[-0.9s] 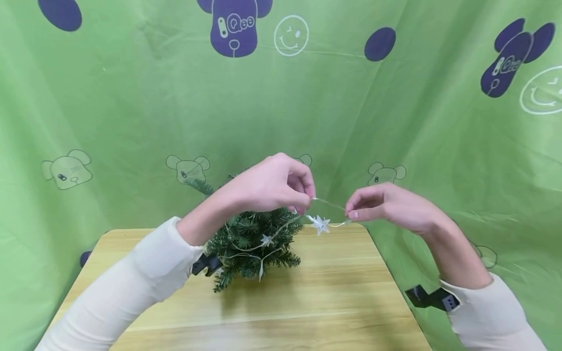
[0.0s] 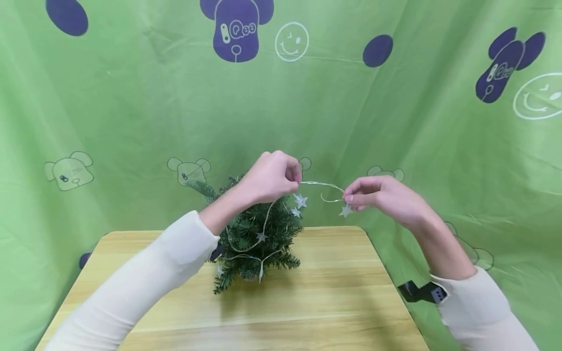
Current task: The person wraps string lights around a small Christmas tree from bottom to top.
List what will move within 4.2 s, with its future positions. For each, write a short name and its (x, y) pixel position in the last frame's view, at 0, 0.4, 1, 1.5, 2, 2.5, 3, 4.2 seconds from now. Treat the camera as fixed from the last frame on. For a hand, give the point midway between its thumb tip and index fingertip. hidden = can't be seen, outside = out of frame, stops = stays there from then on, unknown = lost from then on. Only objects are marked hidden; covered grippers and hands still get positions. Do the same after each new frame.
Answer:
white star string lights: (277, 214) (278, 238) (268, 234) stops
left hand: (310, 187) (305, 186) (255, 171) (251, 178) stops
right hand: (357, 199) (362, 187) (348, 164) (326, 157) (303, 154) (290, 150) (276, 162) (273, 174)

